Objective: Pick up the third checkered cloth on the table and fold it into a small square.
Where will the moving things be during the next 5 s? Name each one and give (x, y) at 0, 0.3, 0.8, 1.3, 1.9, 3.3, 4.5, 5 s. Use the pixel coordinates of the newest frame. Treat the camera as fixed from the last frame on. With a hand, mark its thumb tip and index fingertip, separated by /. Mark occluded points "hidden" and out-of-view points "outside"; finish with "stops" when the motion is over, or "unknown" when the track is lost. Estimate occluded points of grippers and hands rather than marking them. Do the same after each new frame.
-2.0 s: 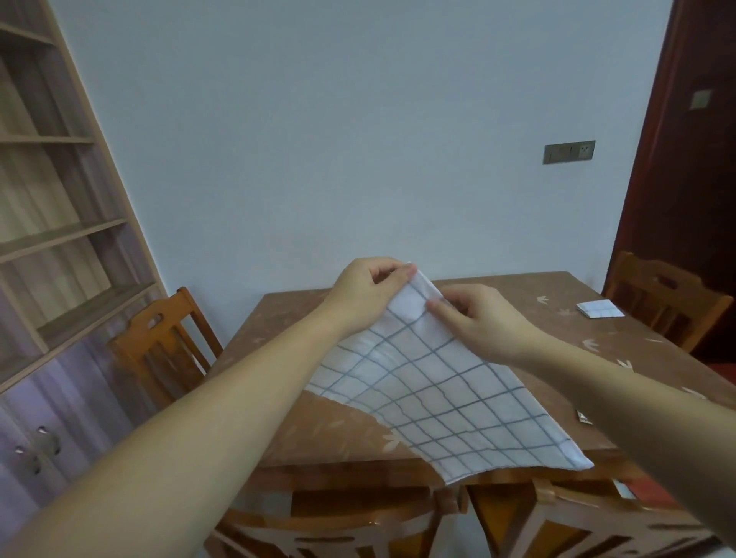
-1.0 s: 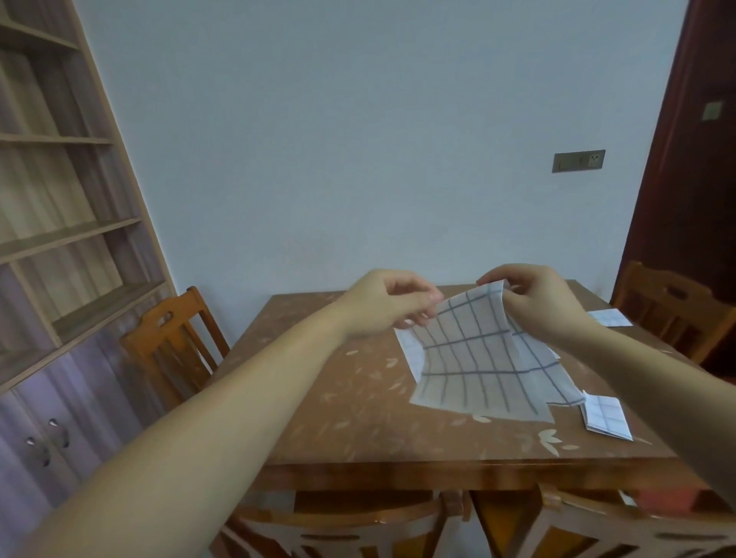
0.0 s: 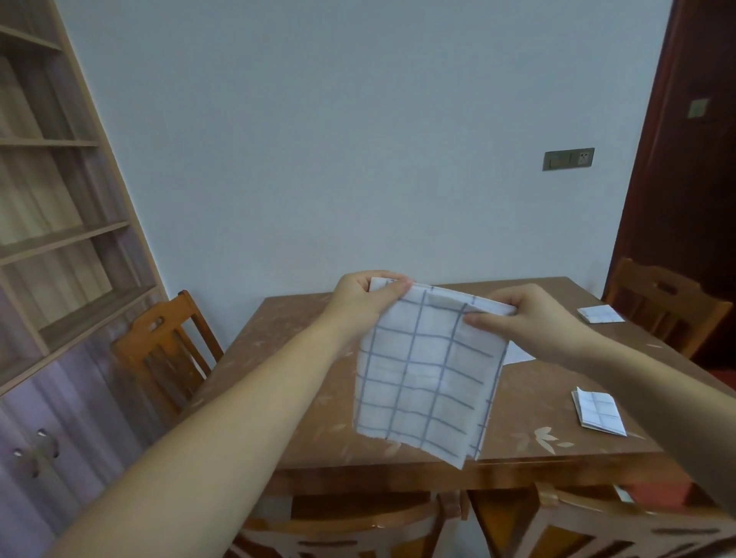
white checkered cloth: (428, 370) (447, 367) (463, 374) (446, 377) (460, 368) (451, 345) (477, 381) (447, 369)
left hand: (408, 283)/(410, 286) (405, 276)/(405, 285) (417, 290)/(417, 294) (422, 278)/(423, 292) (432, 287)/(409, 321) (397, 323)/(403, 322) (441, 330)/(437, 333) (431, 309)/(434, 308)
right hand: (466, 318)/(491, 334) (478, 286)/(484, 307) (491, 282)/(486, 296) (444, 293)/(468, 320) (458, 251)/(491, 281) (481, 339)/(463, 334) (481, 300)/(474, 320) (473, 306)/(467, 312)

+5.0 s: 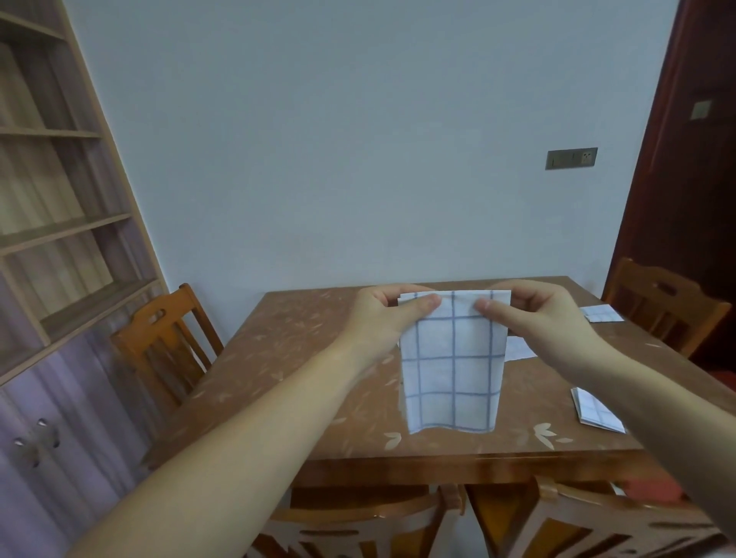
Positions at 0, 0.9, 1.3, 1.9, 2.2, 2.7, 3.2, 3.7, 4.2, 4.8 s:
white checkered cloth: (453, 360) (463, 374) (471, 387) (447, 368) (444, 370) (458, 353) (465, 330) (456, 352) (449, 339) (483, 391)
left hand: (438, 301)/(442, 300) (457, 294)/(451, 314) (460, 283)/(460, 302) (418, 270)/(414, 292) (422, 268)/(417, 290) (401, 244)/(424, 285) (432, 330)/(443, 328) (421, 320)/(436, 331) (412, 300)/(418, 300) (471, 362)/(475, 319)
right hand: (480, 298)/(474, 304) (474, 286)/(477, 319) (465, 292)/(493, 331) (472, 329)/(482, 355) (457, 374)/(463, 381) (469, 336)/(463, 348) (501, 333)/(474, 325) (509, 327)/(479, 340) (467, 350)/(458, 343) (464, 326)/(475, 372)

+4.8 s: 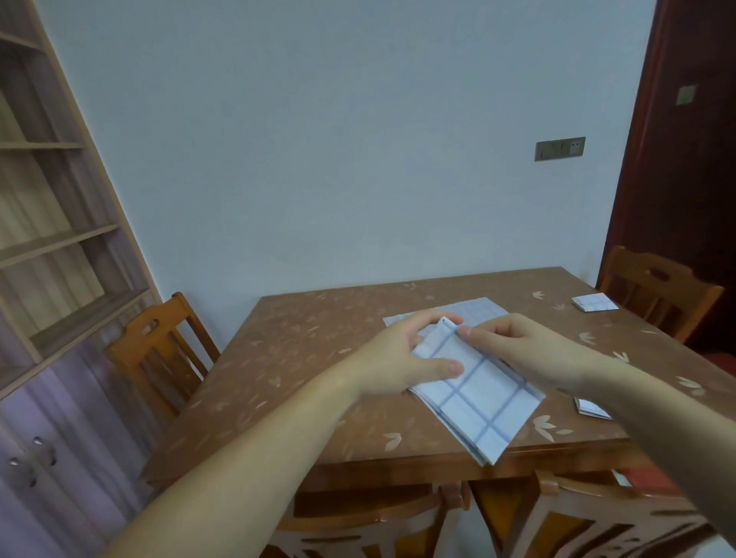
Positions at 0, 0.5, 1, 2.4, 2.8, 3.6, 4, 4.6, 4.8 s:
white checkered cloth: (476, 391) (472, 377) (474, 347) (466, 333) (452, 315) (387, 347) (342, 385) (350, 426) (349, 431)
left hand: (463, 363)/(466, 318) (455, 331)/(457, 332) (449, 321)/(456, 346) (462, 353)/(459, 350) (443, 323)/(450, 338) (368, 324)/(369, 349) (323, 364)/(317, 383) (325, 433)/(330, 438) (325, 440)/(332, 442)
right hand: (455, 326)/(468, 371) (469, 304)/(480, 342) (495, 286)/(499, 321) (499, 291)/(489, 328) (458, 329)/(469, 399) (379, 373)/(378, 393) (342, 400)/(342, 417) (365, 442)/(367, 432) (371, 439)/(370, 432)

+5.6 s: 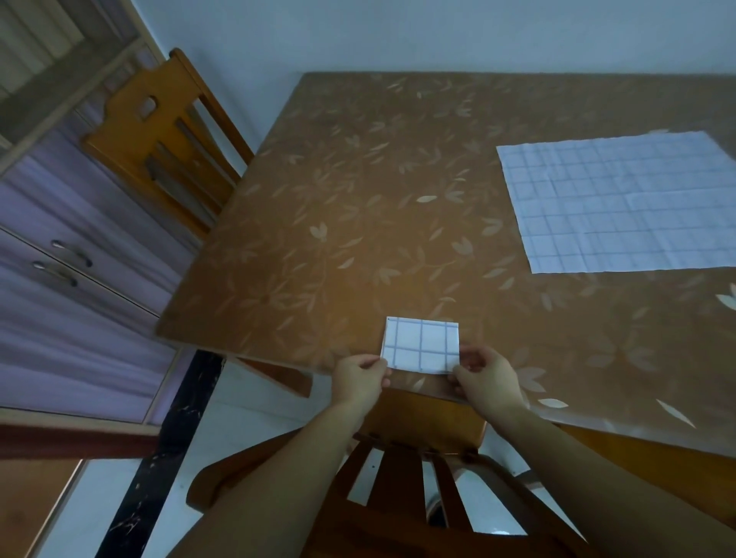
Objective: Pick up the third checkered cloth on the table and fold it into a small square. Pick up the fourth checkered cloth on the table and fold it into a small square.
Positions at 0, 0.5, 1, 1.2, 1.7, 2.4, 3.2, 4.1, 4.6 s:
white checkered cloth: (627, 202) (627, 202) (627, 202) (627, 202) (627, 202) (627, 202) (641, 201) (640, 236) outside
left hand: (381, 361)/(389, 362) (381, 367)/(384, 356) (443, 417)/(453, 381) (540, 467)/(546, 415) outside (709, 290)/(691, 270) (605, 238)/(561, 214) (633, 243)/(622, 203) outside
right hand: (456, 367)/(455, 354) (479, 367)/(475, 362) (663, 477)/(661, 442) outside outside outside (665, 236)/(703, 211) (720, 225)/(701, 226) outside

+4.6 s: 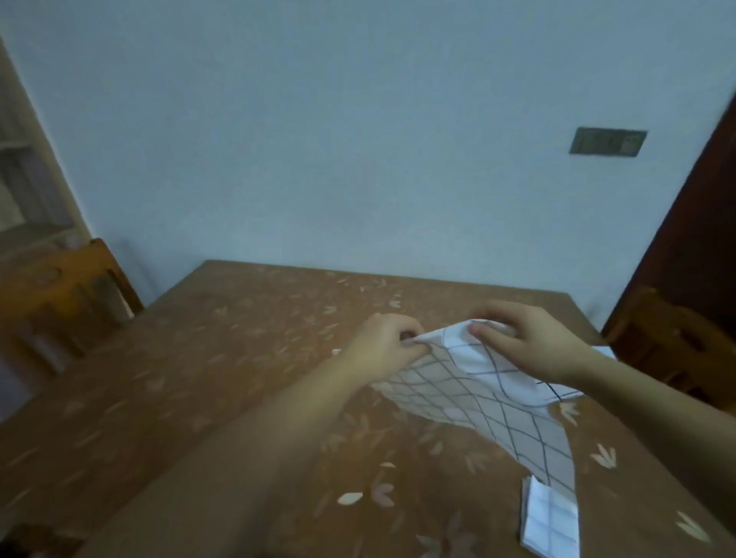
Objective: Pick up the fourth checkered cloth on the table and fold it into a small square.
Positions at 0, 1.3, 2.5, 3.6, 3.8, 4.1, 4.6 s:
white checkered cloth: (489, 391) outside hidden hidden outside outside outside
left hand: (426, 344)/(424, 347) outside unknown

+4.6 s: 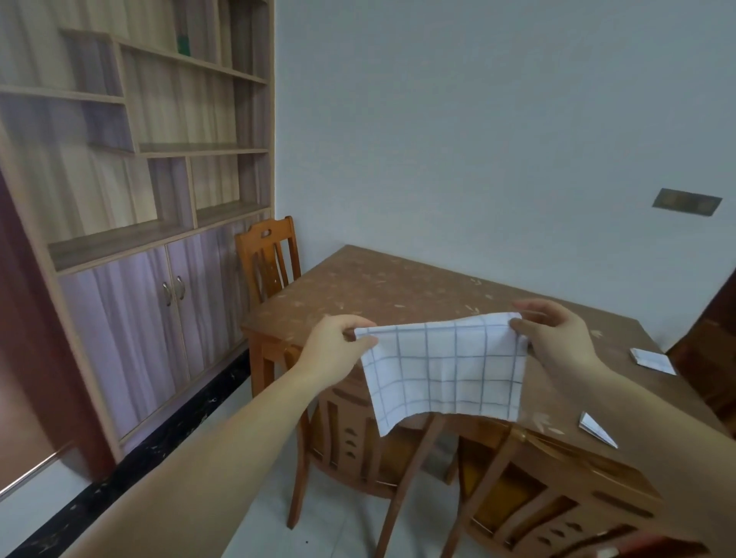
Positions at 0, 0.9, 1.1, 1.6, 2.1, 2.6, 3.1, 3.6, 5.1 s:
white checkered cloth: (444, 368) (413, 399) (388, 386) (379, 369) (346, 344) (354, 348) (381, 347) (366, 349) (363, 347)
left hand: (374, 332)/(376, 325) (402, 325)/(399, 330) (398, 328)/(392, 331) (357, 303)/(330, 321) (339, 279)/(341, 278) (343, 272)/(345, 279) (348, 282)/(342, 273) (346, 265)/(340, 276) (335, 304)/(341, 302)
right hand: (510, 321)/(512, 303) (424, 334)/(415, 336) (412, 312)/(409, 321) (413, 269)/(417, 294) (391, 292)/(395, 292) (409, 284)/(397, 294) (413, 265)/(403, 279) (396, 288)/(390, 303) (417, 330)/(394, 331)

